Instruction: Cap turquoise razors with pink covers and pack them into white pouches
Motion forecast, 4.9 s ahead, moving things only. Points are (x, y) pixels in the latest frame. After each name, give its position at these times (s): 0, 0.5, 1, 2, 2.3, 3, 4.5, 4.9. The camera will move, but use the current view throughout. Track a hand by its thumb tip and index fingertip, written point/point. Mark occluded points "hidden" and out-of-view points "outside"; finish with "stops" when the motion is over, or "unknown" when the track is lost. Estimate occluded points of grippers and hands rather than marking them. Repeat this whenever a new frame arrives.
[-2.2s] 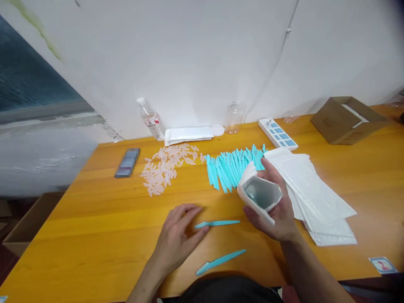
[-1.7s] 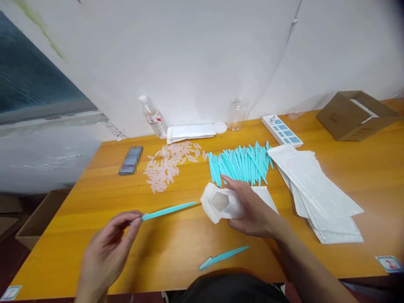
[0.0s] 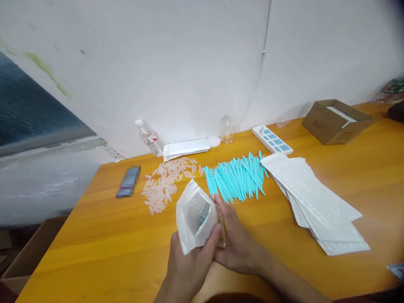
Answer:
white pouch: (197, 217) (179, 139) (186, 143) stops
turquoise razor: hidden hidden hidden (207, 221) (203, 207) (207, 215) (200, 228) (206, 227)
pink razor cover: hidden hidden hidden (203, 212) (178, 208) (183, 197) (192, 229) (190, 231)
left hand: (216, 231)/(203, 208) (178, 129)/(184, 134) (203, 212)/(202, 218) (219, 215)/(222, 225) (183, 208)/(184, 209) (185, 205)/(187, 202) (198, 233)/(203, 228) (191, 225)/(194, 220)
right hand: (209, 247)/(217, 200) (226, 223)/(232, 199) (232, 224)/(229, 221) (211, 205)/(207, 215) (214, 212)/(211, 217) (217, 220)/(213, 218) (213, 228)/(211, 226) (233, 185)/(234, 184)

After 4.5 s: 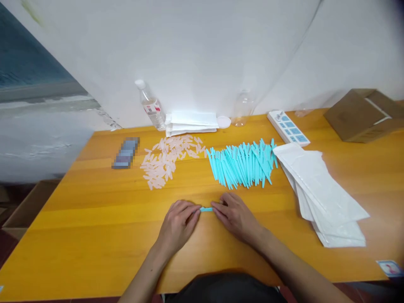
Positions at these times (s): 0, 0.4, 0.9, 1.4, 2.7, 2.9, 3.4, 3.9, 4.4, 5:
turquoise razor: (208, 210) (217, 211) stops
turquoise razor: hidden hidden (249, 167) (214, 192) (214, 197) (213, 203) (217, 209) stops
turquoise razor: hidden hidden hidden hidden hidden hidden hidden (253, 165) (219, 176) (215, 186)
pink razor cover: hidden hidden hidden (166, 171) (198, 198) (198, 201) (199, 206) (199, 211) stops
pink razor cover: hidden hidden hidden hidden hidden hidden hidden hidden (178, 171) (193, 182)
left hand: (199, 212)/(204, 208) (192, 204)/(195, 199) (175, 190)/(177, 187) (165, 176)/(170, 172) (203, 201)/(207, 196) (202, 207)/(206, 198) (204, 217)/(213, 207) (168, 183)/(172, 177) (178, 173)/(180, 173) (189, 182)/(190, 184)
right hand: (214, 208)/(211, 207) (240, 170)/(241, 169) (247, 165)/(244, 168) (218, 190)/(219, 196) (218, 196)/(217, 202) (215, 201)/(214, 207) (244, 168)/(245, 166) (247, 166)/(249, 168) (223, 179)/(226, 191) (218, 185)/(229, 196)

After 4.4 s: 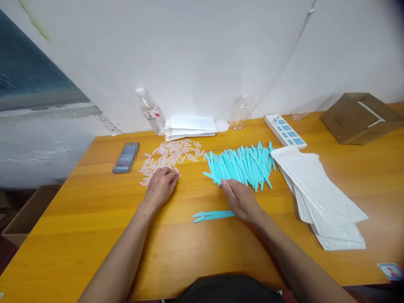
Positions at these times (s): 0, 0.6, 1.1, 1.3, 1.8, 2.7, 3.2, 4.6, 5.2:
turquoise razor: (218, 180) (216, 189) (216, 194) (216, 193) (214, 205) (218, 212) stops
turquoise razor: hidden hidden hidden hidden hidden hidden (247, 171) (219, 190) (218, 189)
pink razor cover: (177, 175) (193, 186) (200, 192) (194, 191) (196, 198) (201, 212) stops
pink razor cover: hidden hidden hidden hidden hidden hidden hidden (189, 187) (199, 190)
left hand: (177, 177)/(179, 177) (188, 186)/(189, 188) (197, 194)/(196, 192) (190, 191)/(189, 189) (200, 205)/(203, 202) (189, 205)/(194, 193) (172, 181)/(176, 182) (187, 190)/(188, 190) (195, 194)/(196, 193)
right hand: (222, 183)/(225, 195) (217, 189)/(228, 200) (217, 193)/(225, 203) (218, 192)/(225, 203) (213, 203)/(216, 205) (247, 172)/(246, 174) (244, 170)/(245, 168) (225, 189)/(227, 196) (226, 189)/(226, 195)

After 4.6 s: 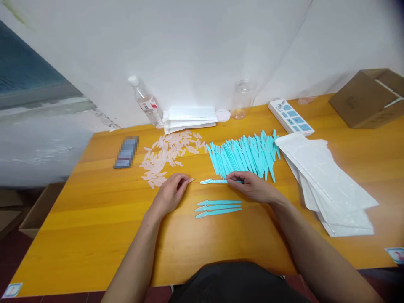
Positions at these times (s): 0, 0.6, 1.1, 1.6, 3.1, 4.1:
turquoise razor: (221, 182) (220, 180) (219, 186) (227, 213) stops
turquoise razor: hidden hidden hidden hidden (218, 173) (219, 184)
pink razor cover: (191, 180) (202, 181) (206, 186) hidden (206, 206) (206, 206)
pink razor cover: hidden hidden hidden hidden (164, 174) (191, 178)
left hand: (188, 183)/(189, 182) (196, 186)/(197, 186) (203, 189)/(204, 188) (211, 213)/(218, 202) (164, 179)/(166, 176) (190, 184)/(191, 181)
right hand: (228, 180)/(229, 187) (228, 180)/(229, 186) (225, 185)/(224, 191) (228, 186)/(236, 197) (223, 180)/(214, 175) (219, 188)/(215, 192)

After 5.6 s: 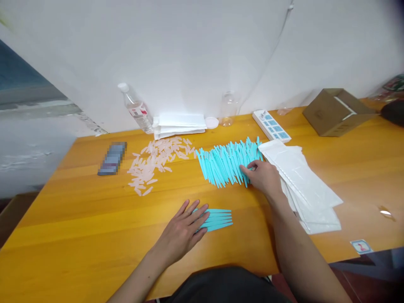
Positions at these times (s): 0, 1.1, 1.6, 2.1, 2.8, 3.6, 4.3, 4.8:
turquoise razor: hidden (212, 181) (210, 191) (208, 210) stops
pink razor cover: hidden (177, 170) (194, 192) (193, 199) (192, 211) stops
left hand: (204, 231)/(213, 215) (177, 173)/(179, 173) (193, 192)/(193, 196) (195, 206)/(201, 198) (155, 196)/(159, 186) (151, 197)/(151, 191) (150, 194)/(151, 191) (152, 193)/(152, 192)
right hand: (244, 166)/(249, 168) (217, 182)/(217, 188) (212, 190)/(211, 196) unknown

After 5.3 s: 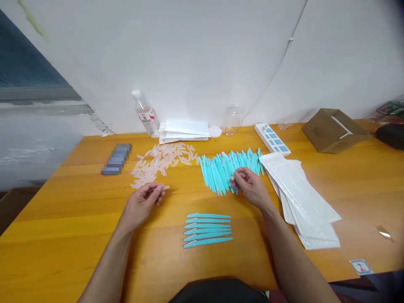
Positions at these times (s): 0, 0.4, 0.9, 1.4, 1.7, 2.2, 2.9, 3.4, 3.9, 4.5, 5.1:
turquoise razor: (235, 179) (212, 187) (211, 193) (208, 213) stops
turquoise razor: hidden hidden hidden hidden hidden (239, 178) (229, 185) (208, 191) (207, 195) (207, 208) (207, 208)
pink razor cover: (166, 188) (185, 186) (195, 193) (194, 201) (193, 205) (192, 214) stops
pink razor cover: hidden hidden hidden hidden hidden (154, 179) (159, 184) (168, 183) (193, 196) (192, 204) (190, 214)
left hand: (162, 187)/(164, 189) (182, 188)/(185, 183) (193, 195)/(193, 204) (197, 211)/(203, 208) (196, 208)/(202, 205) (154, 182)/(155, 179) (157, 186)/(158, 185) (168, 186)/(167, 188) (190, 196)/(191, 199) (196, 210)/(201, 206) (187, 202)/(194, 196)
right hand: (234, 172)/(235, 175) (219, 188)/(220, 193) (217, 194)/(215, 198) (217, 204)/(218, 209) (232, 176)/(234, 178) (235, 177)/(236, 177) (224, 185)/(224, 184) (211, 193)/(208, 197) (209, 197)/(207, 201) (217, 191)/(218, 197) (230, 179)/(231, 181)

